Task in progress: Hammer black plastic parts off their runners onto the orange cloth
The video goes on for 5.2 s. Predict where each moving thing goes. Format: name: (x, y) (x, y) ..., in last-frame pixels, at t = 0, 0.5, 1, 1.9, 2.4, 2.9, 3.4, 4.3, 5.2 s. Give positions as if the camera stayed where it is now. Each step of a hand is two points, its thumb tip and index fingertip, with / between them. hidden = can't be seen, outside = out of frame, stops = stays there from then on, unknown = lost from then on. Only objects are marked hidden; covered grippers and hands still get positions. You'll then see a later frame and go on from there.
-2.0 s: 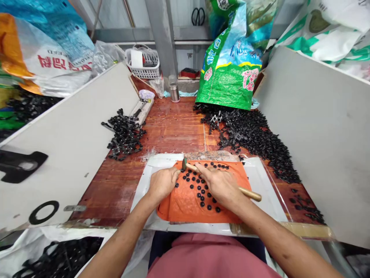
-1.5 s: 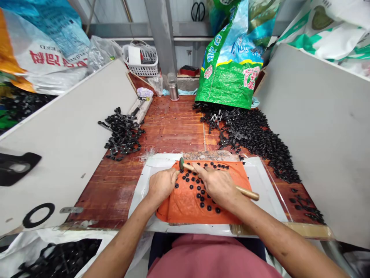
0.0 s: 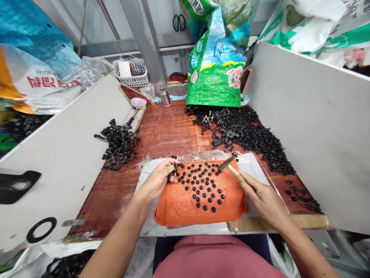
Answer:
wooden-handled hammer with green head: (247, 186) (206, 179) (208, 177) (228, 181) (212, 174) (213, 173) (233, 180) (231, 185) (211, 184)
black plastic branched part: (175, 168) (186, 180) (179, 181) (178, 167) (178, 166) (178, 167) (166, 177) (169, 179) (167, 181)
left hand: (178, 165)/(177, 164) (187, 180)/(187, 171) (177, 172)/(181, 172) (175, 164)/(178, 164) (175, 162)/(176, 163) (174, 162)/(177, 160) (170, 181)/(173, 180) stops
right hand: (241, 183)/(234, 170) (198, 180)/(199, 185) (199, 179)/(194, 169) (221, 177)/(215, 167) (200, 170)/(193, 158) (200, 168)/(193, 157) (226, 178)/(218, 164) (224, 182)/(215, 168) (199, 182)/(189, 168)

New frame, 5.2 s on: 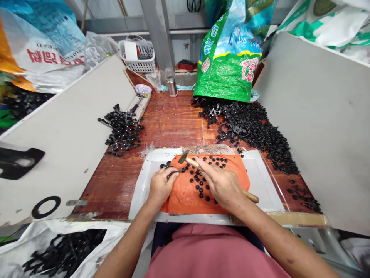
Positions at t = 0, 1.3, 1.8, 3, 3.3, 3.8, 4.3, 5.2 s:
wooden-handled hammer with green head: (216, 176) (263, 188) (264, 189) (263, 191) (268, 196) (266, 195) (266, 180) (229, 174)
black plastic branched part: hidden hidden hidden hidden (237, 140) (231, 133) (213, 124) (204, 181)
left hand: (176, 173)/(178, 171) (191, 181)/(190, 181) (194, 176)/(194, 177) (234, 137)/(229, 137) (237, 140)/(235, 140) (236, 126)/(231, 127) (224, 112)/(217, 115) (198, 178)/(198, 172)
right hand: (204, 173)/(195, 160) (260, 184)/(256, 174) (260, 184)/(255, 175) (260, 184)/(252, 174) (259, 185)/(252, 175) (259, 184)/(252, 176) (261, 172)/(251, 169) (215, 179)/(210, 171)

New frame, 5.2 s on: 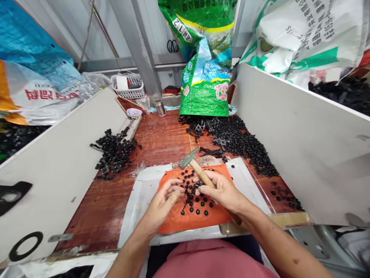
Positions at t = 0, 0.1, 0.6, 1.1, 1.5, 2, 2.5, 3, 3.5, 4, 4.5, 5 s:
wooden-handled hammer with green head: (209, 183) (207, 185) (204, 191) (205, 192) (221, 193) (237, 198) (218, 200) (212, 202) (215, 194) (186, 197) (185, 185) (223, 192)
black plastic branched part: (188, 193) (190, 196) (192, 202) (193, 216) (167, 199) (174, 200) (175, 202) (175, 204) (163, 200) (145, 220) (145, 232) (167, 205)
left hand: (183, 191)/(185, 185) (182, 195)/(186, 185) (183, 204)/(187, 188) unknown
right hand: (196, 189)/(194, 183) (196, 194)/(192, 186) (198, 194)/(190, 190) (192, 197)/(190, 187) (211, 192)/(209, 192) (230, 195)/(232, 203) (208, 198)/(198, 184) (204, 200)/(189, 187) (207, 193)/(198, 177) (176, 196)/(177, 198) (171, 188)/(174, 191) (210, 187)/(205, 180)

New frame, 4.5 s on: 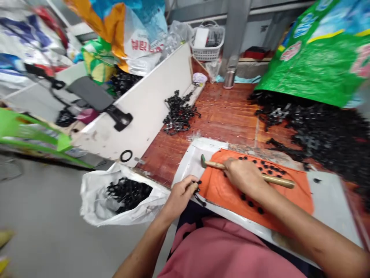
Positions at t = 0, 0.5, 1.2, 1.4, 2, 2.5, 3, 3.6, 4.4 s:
wooden-handled hammer with green head: (244, 172) (304, 206) (293, 207) (277, 196) (276, 203) (278, 197) (302, 206) (294, 195) (276, 187)
black plastic branched part: (197, 192) (220, 180) (223, 180) (223, 180) (223, 180) (222, 174) (221, 160) stops
left hand: (196, 184)/(199, 186) (218, 173)/(218, 177) (220, 173)/(221, 176) (220, 174)/(221, 175) (220, 174)/(221, 175) (222, 175)/(224, 168) (222, 164)/(225, 158) stops
right hand: (226, 167)/(227, 171) (282, 191)/(273, 179) (270, 194)/(260, 180) (260, 189)/(249, 172) (261, 193)/(246, 175) (265, 188)/(255, 168) (293, 199)/(284, 179) (273, 183)/(264, 165) (261, 179)/(250, 162)

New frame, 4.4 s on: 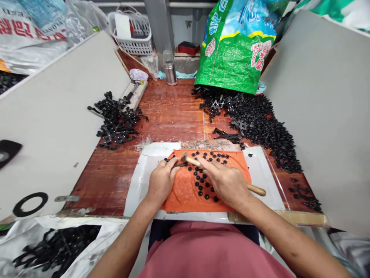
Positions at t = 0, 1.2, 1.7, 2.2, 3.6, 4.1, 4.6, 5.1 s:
wooden-handled hammer with green head: (221, 175) (199, 178) (222, 175) (191, 184) (239, 195) (237, 194) (236, 195) (227, 193)
black plastic branched part: (175, 162) (181, 182) (169, 178) (136, 211) (174, 180) stops
left hand: (176, 167)/(177, 159) (176, 185)/(182, 184) (172, 181)/(172, 186) (141, 206)/(144, 208) (177, 183)/(177, 186) stops
right hand: (209, 171)/(198, 157) (185, 182)/(185, 184) (211, 175)/(205, 169) (184, 184)/(181, 187) (222, 188)/(216, 180) (220, 189)/(213, 182) (219, 189)/(212, 182) (211, 190)/(204, 177)

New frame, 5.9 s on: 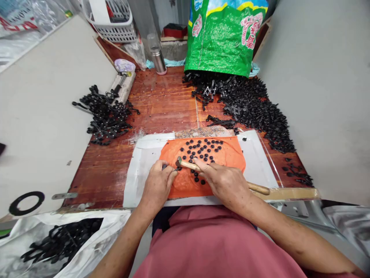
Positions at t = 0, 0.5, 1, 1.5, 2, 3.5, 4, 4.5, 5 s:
wooden-handled hammer with green head: (220, 175) (222, 175) (227, 178) (202, 177) (194, 176) (197, 167) (209, 206) (224, 206) (223, 206)
black plastic branched part: (171, 168) (171, 168) (171, 175) (173, 185) (172, 180) (144, 223) (131, 188) (174, 168) (175, 168)
left hand: (174, 171)/(175, 175) (171, 169)/(172, 177) (170, 171)/(170, 183) (172, 178)/(171, 189) (167, 178)/(171, 188) (142, 202)/(142, 219) (132, 190)/(134, 196) (173, 169)/(174, 176) (175, 171)/(175, 176)
right hand: (202, 176)/(194, 162) (207, 169)/(199, 157) (213, 171)/(204, 158) (188, 181)/(189, 184) (181, 181)/(183, 182) (185, 166)/(184, 165) (198, 202)/(191, 202) (206, 208)/(199, 201) (205, 208)/(201, 204)

